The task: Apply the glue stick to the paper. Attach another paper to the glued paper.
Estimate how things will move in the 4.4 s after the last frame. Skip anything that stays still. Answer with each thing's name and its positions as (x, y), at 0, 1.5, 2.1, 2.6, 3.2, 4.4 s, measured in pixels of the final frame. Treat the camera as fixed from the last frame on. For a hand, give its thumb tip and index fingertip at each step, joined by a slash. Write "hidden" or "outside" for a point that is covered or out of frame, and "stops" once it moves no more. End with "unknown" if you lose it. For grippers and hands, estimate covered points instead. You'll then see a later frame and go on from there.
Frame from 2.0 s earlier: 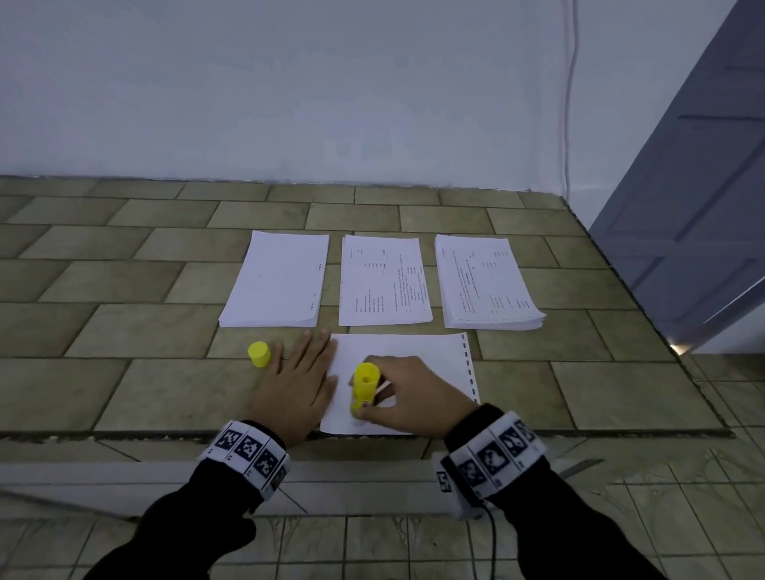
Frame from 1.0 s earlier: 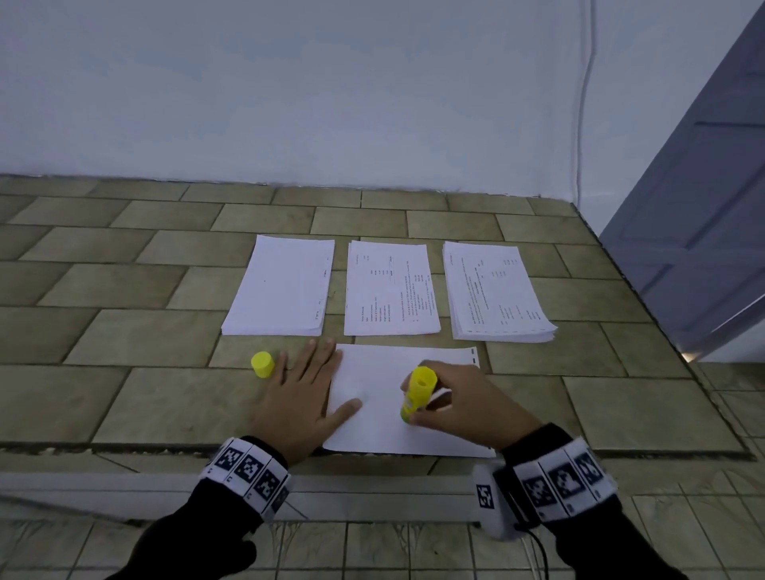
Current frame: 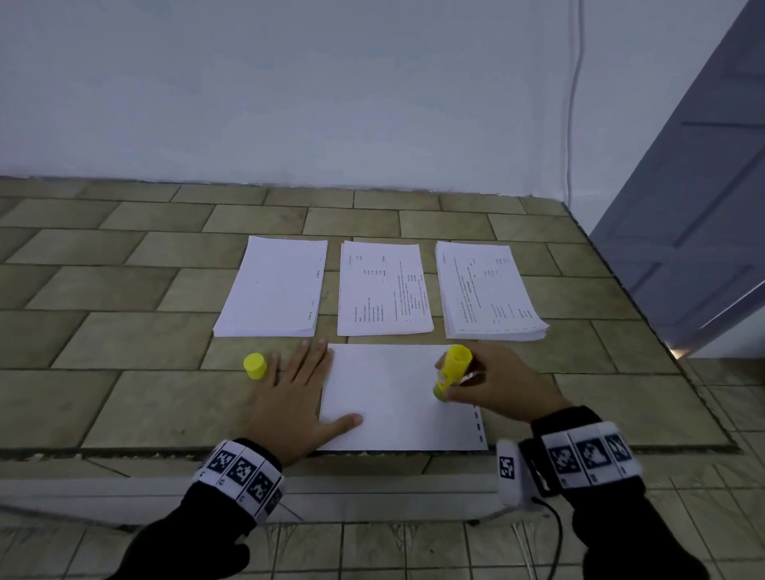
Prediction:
yellow glue stick: (452, 371) (533, 329) (557, 327) stops
printed sheet with text and short lists: (488, 288) (488, 288) (488, 288) (483, 283) (474, 279) (413, 358)
left hand: (359, 413)/(330, 351) (351, 401)/(330, 349) (349, 408)/(332, 355) (345, 400)/(331, 349) (311, 371)/(324, 375) (333, 377)/(333, 350)
right hand: (441, 393)/(443, 378) (524, 334)/(539, 321) (544, 345)/(566, 355) (464, 317)/(484, 308) (469, 307)/(479, 300) (473, 368)/(475, 359)

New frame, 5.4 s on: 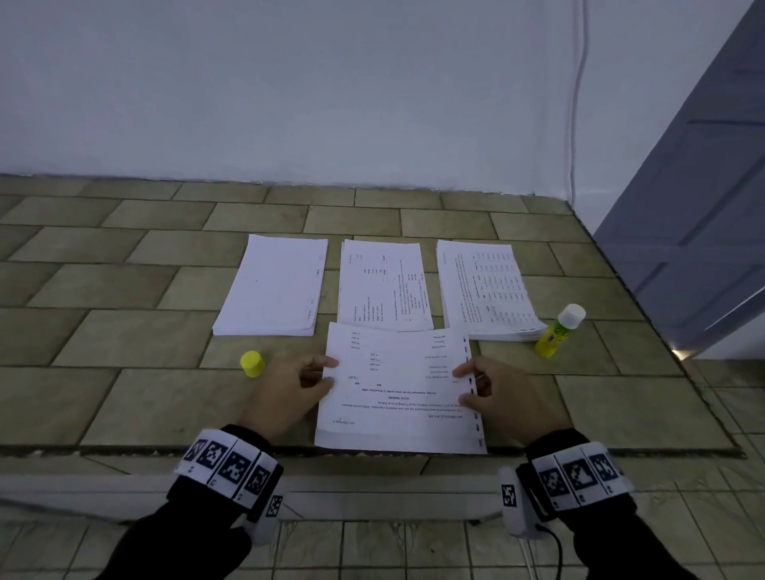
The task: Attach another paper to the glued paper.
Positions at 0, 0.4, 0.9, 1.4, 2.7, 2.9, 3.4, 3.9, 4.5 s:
left hand: (330, 378)/(336, 364) (335, 390)/(338, 373) (335, 396)/(337, 377) (333, 400)/(335, 379) (358, 382)/(346, 355) (356, 386)/(342, 354) (357, 387)/(344, 356) (375, 395)/(344, 348) (406, 379)/(391, 353)
right hand: (459, 394)/(455, 375) (459, 402)/(456, 376) (461, 414)/(458, 378) (460, 416)/(457, 378) (364, 398)/(373, 363) (380, 395)/(398, 365) (383, 392)/(399, 362) (445, 389)/(461, 365) (403, 383)/(410, 362)

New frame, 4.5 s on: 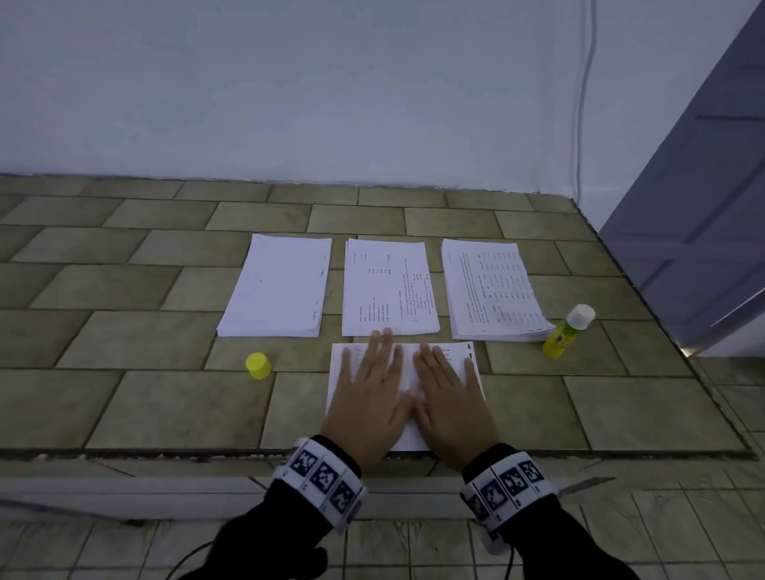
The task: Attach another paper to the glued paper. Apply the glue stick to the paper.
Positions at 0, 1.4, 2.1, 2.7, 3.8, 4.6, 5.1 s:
printed sheet with text and short lists: (408, 396) (413, 395) (414, 402) (420, 283) (388, 286) stops
mostly blank white sheet with small footer print: (279, 286) (279, 286) (279, 286) (279, 286) (279, 286) (281, 281) (285, 252)
left hand: (414, 381)/(397, 354) (377, 389)/(347, 344) (381, 404)/(355, 345) (377, 398)/(350, 341) (374, 395)/(353, 343) (310, 322)/(277, 301) (282, 263)/(264, 266)
right hand: (411, 385)/(417, 363) (470, 365)/(473, 340) (468, 347)/(466, 340) (500, 273)/(498, 271) (421, 310)/(427, 306) (551, 322)/(587, 317) (559, 334)/(573, 324)

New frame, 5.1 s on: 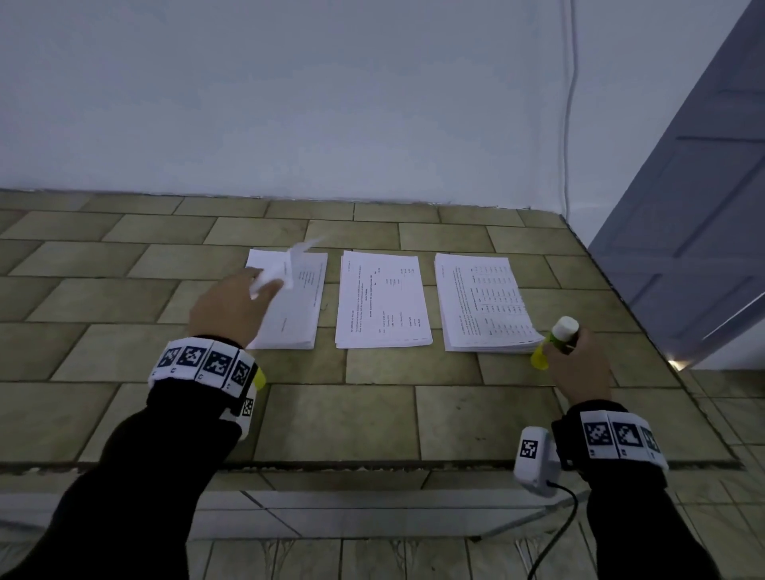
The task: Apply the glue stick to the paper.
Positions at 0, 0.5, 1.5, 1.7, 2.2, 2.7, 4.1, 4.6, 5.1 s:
yellow glue stick: (555, 342) (526, 345) (408, 352) (394, 342) (346, 340) (429, 339) (475, 368) (348, 418) (435, 412)
mostly blank white sheet with small footer print: (281, 265) (412, 358) (398, 427) stops
left hand: (278, 277)/(260, 280) (384, 403)/(388, 364) (350, 424)/(337, 368) (360, 409)/(335, 357) (365, 411)/(335, 361) (363, 413)/(334, 363) (361, 420)/(334, 360) (336, 406)/(331, 377) (335, 400)/(334, 361)
right hand: (548, 345)/(562, 336) (517, 354)/(526, 336) (400, 357)/(409, 329) (388, 354)/(392, 332) (340, 352)/(346, 334) (423, 346)/(432, 343) (468, 369)/(477, 376) (339, 429)/(347, 418) (421, 424)/(429, 421)

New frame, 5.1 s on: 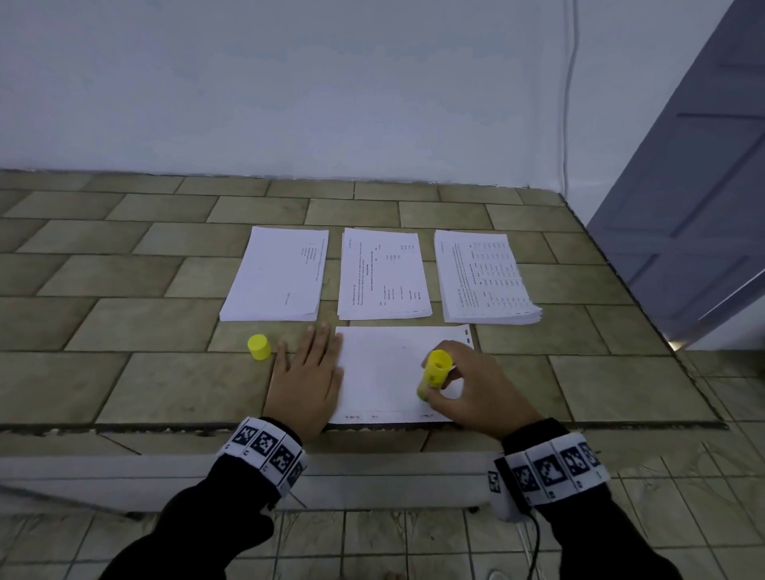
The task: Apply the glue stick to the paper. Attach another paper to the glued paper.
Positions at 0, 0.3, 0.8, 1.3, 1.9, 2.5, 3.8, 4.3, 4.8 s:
yellow glue stick: (434, 373) (489, 373) (353, 380) (360, 311) (407, 367) (424, 312) (484, 336) (548, 313) (549, 307)
left hand: (339, 366)/(337, 332) (338, 366)/(336, 339) (340, 372)/(335, 350) (340, 365)/(336, 345) (373, 389)/(339, 333) (372, 389)/(337, 330) (371, 389)/(338, 331) (369, 387)/(335, 337) (365, 379)/(334, 342)
right hand: (421, 385)/(429, 382) (477, 381)/(486, 376) (347, 396)/(349, 376) (362, 328)/(368, 320) (401, 386)/(401, 371) (418, 328)/(428, 323) (488, 348)/(490, 335) (538, 323)/(559, 312) (490, 336)/(504, 347)

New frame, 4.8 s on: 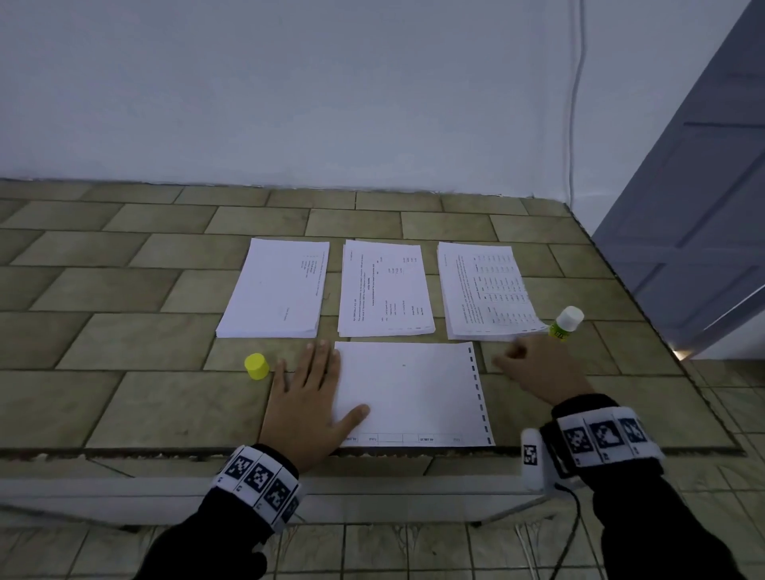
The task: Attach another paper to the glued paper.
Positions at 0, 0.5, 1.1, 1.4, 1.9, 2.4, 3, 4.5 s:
printed sheet with table: (488, 289) (485, 284) (409, 311) (400, 343) (411, 366) (408, 390) stops
left hand: (366, 401)/(334, 360) (361, 396)/(335, 343) (315, 323)/(317, 308) (336, 355)/(334, 317) (340, 369)/(354, 335) (346, 387)/(352, 374) (347, 400)/(351, 384) (353, 394)/(351, 365)
right hand: (496, 356)/(511, 367) (461, 324)/(490, 310) (450, 356)/(447, 327) (452, 381)/(443, 351) (468, 384)/(469, 363) (471, 408)/(466, 382) (473, 412)/(467, 385) (466, 409)/(458, 381)

